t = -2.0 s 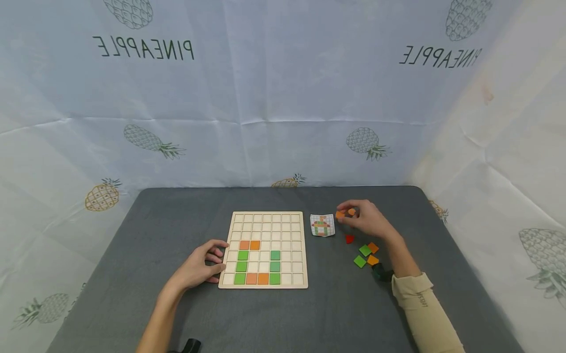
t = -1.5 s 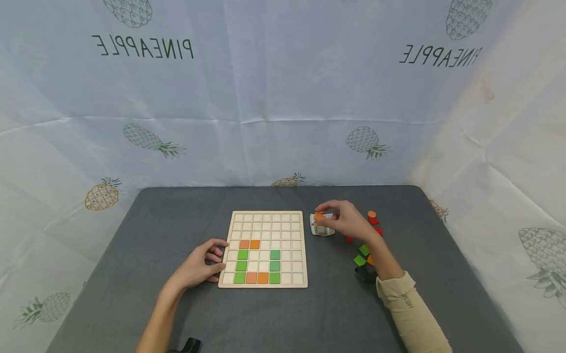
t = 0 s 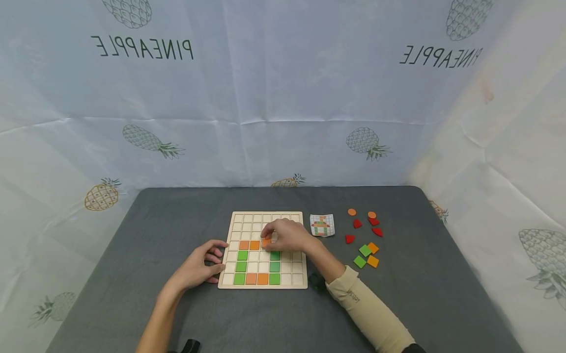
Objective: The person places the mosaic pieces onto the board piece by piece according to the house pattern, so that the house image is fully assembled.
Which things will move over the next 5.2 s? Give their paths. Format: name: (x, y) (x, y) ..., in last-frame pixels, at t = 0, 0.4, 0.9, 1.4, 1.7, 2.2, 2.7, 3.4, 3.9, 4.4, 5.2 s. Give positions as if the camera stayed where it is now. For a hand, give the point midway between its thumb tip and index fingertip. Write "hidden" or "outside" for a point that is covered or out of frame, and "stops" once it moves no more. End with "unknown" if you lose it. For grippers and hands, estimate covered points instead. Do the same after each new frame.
bright orange square tile: (373, 248) (373, 248) (373, 248) (373, 248) (373, 248) (373, 248) (373, 248) (375, 246) (361, 240) (333, 235) (283, 238)
right hand: (262, 247) (263, 247) (269, 246) (294, 242) (322, 242) (357, 246) (373, 251) (376, 249) (363, 243) (336, 239) (283, 243)

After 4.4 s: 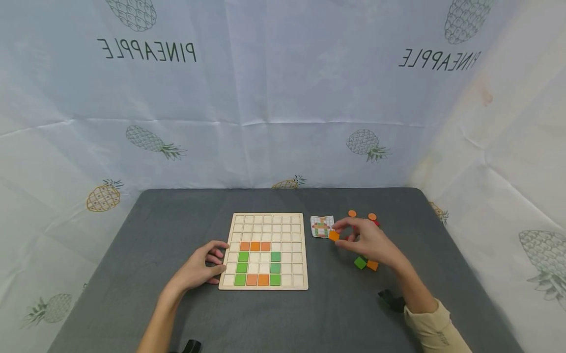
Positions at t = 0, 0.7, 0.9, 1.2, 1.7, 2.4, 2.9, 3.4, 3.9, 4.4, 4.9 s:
bright orange square tile: (333, 235) (283, 238) (279, 241) (278, 244) stops
right hand: (336, 240) (283, 243) (279, 245) (277, 247) (277, 248) (293, 241) (323, 233) (352, 227) (358, 227) stops

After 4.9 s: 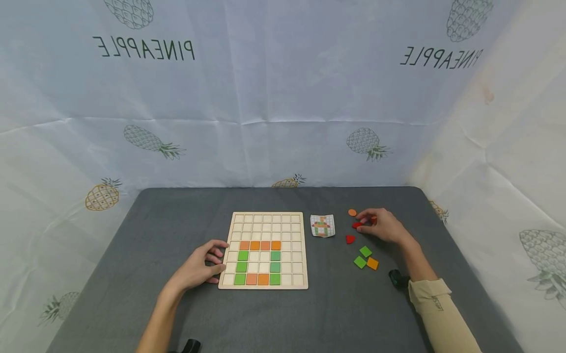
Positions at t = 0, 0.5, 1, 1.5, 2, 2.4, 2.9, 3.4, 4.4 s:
red quarter-circle tile: (357, 225) (344, 219) (313, 225) (289, 240) (287, 243) stops
right hand: (359, 226) (346, 222) (313, 229) (288, 243) (286, 243) (286, 243) (302, 236) (328, 229) (381, 234)

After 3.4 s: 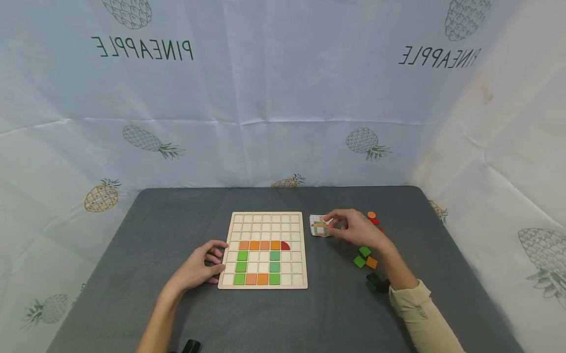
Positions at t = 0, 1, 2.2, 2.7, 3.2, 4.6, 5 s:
red quarter-circle tile: (379, 232) (379, 232) (373, 239) (371, 236) (351, 227) (251, 236) (236, 242)
right hand: (327, 229) (381, 233) (375, 239) (372, 241) (351, 233) (248, 243) (233, 249)

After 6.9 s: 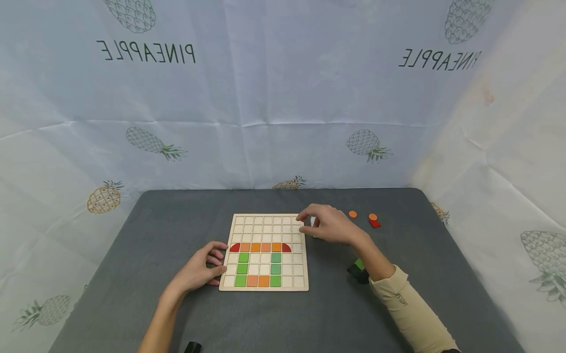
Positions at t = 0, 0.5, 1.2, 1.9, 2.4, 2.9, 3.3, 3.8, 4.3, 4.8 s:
red quarter-circle tile: (375, 225) (375, 225) (375, 225) (375, 224) (375, 225) (353, 219) (326, 217) (298, 217) (273, 222) (252, 231)
right hand: (299, 229) (334, 227) (368, 228) (374, 227) (374, 227) (354, 223) (326, 220) (297, 220) (271, 224) (248, 234)

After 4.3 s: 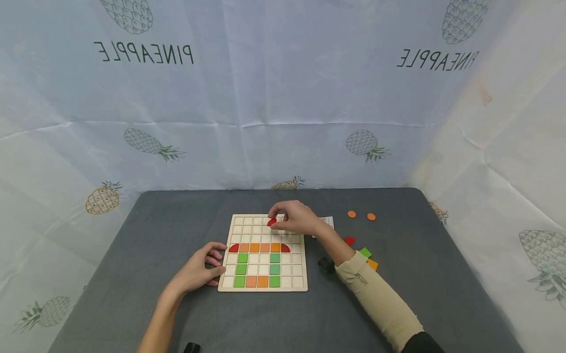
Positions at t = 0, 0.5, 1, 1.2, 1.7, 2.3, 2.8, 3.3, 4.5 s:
red quarter-circle tile: (272, 223) (250, 231) (244, 236) stops
right hand: (269, 225) (247, 235) (239, 241) (240, 240) (244, 239) (258, 232) (287, 229) (328, 233) (368, 256)

